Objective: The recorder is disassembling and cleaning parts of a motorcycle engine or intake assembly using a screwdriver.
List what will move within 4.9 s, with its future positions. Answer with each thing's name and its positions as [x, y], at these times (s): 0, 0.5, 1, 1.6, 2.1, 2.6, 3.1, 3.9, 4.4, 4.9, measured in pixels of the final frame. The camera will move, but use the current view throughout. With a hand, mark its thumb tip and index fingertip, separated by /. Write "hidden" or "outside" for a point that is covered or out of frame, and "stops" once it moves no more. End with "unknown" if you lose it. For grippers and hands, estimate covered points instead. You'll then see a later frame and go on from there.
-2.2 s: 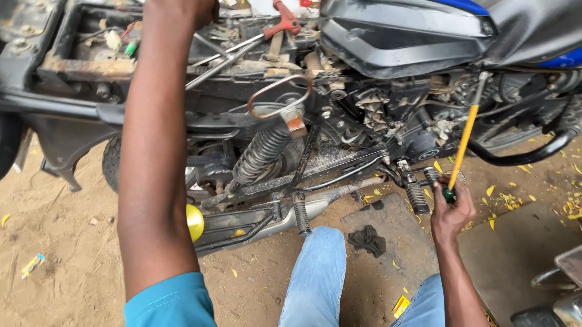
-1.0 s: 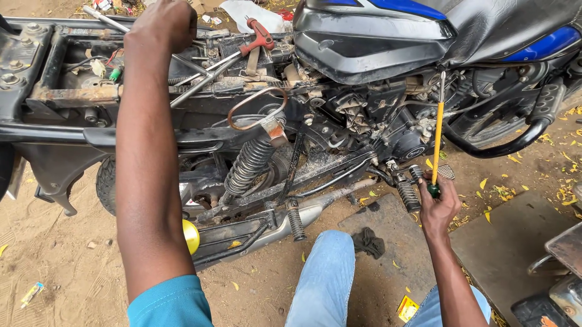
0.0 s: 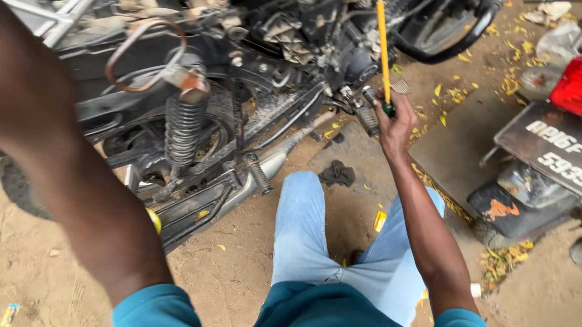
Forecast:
long yellow screwdriver with green handle: [383, 45] [379, 45] [381, 50] [378, 48] [378, 48] [359, 60] [311, 109] [311, 107] [315, 111] [315, 115]
small silver screw: hidden [285, 70] [271, 52] hidden hidden hidden hidden hidden [263, 44] [261, 45]
right hand: [375, 103]/[383, 91] [373, 99]/[380, 87] [372, 100]/[379, 86] [371, 99]/[378, 87] [371, 99]/[378, 89] [374, 110]/[380, 99] [343, 172]/[346, 145] [349, 169]/[346, 147] [357, 174]/[358, 154] [357, 179]/[361, 164]

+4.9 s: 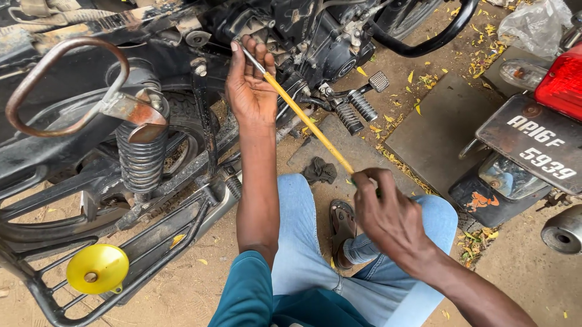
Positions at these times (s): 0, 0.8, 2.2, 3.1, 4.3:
long yellow screwdriver with green handle: [307, 122] [312, 118] [314, 128] [306, 129] [307, 139]
left hand: [236, 49]/[246, 41] [237, 52]/[247, 45] [243, 59]/[250, 50] [232, 58]/[239, 50] [235, 59]/[245, 52]
right hand: [358, 189]/[363, 174] [370, 180]/[376, 172] [359, 197]/[370, 178] [360, 193]/[356, 183] [353, 209]/[361, 184]

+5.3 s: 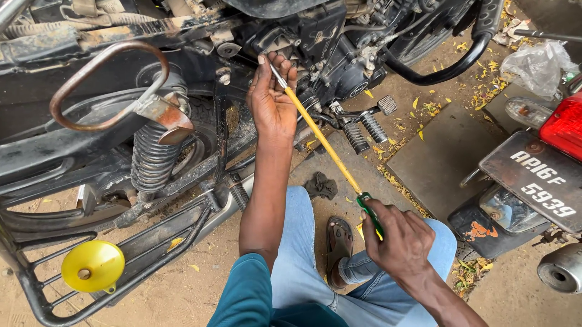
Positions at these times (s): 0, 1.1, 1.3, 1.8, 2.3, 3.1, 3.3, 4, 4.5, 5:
long yellow screwdriver with green handle: [326, 146] [333, 153] [329, 154] [330, 159] [329, 158] [328, 159] [328, 158] [323, 161] [327, 163] [319, 166]
right hand: [367, 212]/[372, 200] [379, 218]/[379, 194] [366, 227]/[379, 203] [360, 226]/[371, 202] [368, 225]/[365, 206] [367, 227]/[363, 211] [367, 224]/[363, 210] [360, 231]/[366, 214] [366, 226]/[353, 213] [362, 227]/[351, 213]

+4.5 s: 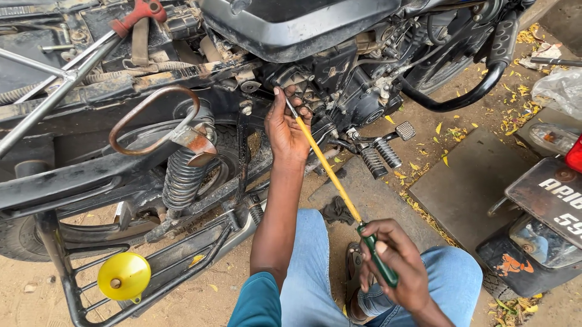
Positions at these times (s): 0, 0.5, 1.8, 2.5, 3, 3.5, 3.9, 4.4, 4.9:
long yellow screwdriver with green handle: [336, 184] [329, 187] [353, 172] [346, 177] [334, 181] [342, 175] [344, 177] [342, 180] [350, 178]
left hand: [275, 91]/[290, 91] [273, 90]/[289, 91] [431, 170]/[425, 154] [279, 100]/[303, 91] [279, 93]/[293, 88] [281, 91]/[295, 87] [281, 95]/[295, 90] stops
right hand: [375, 247]/[362, 233] [370, 247]/[360, 234] [403, 245]/[391, 230] [385, 245]/[382, 235] [508, 164]/[501, 156] unknown

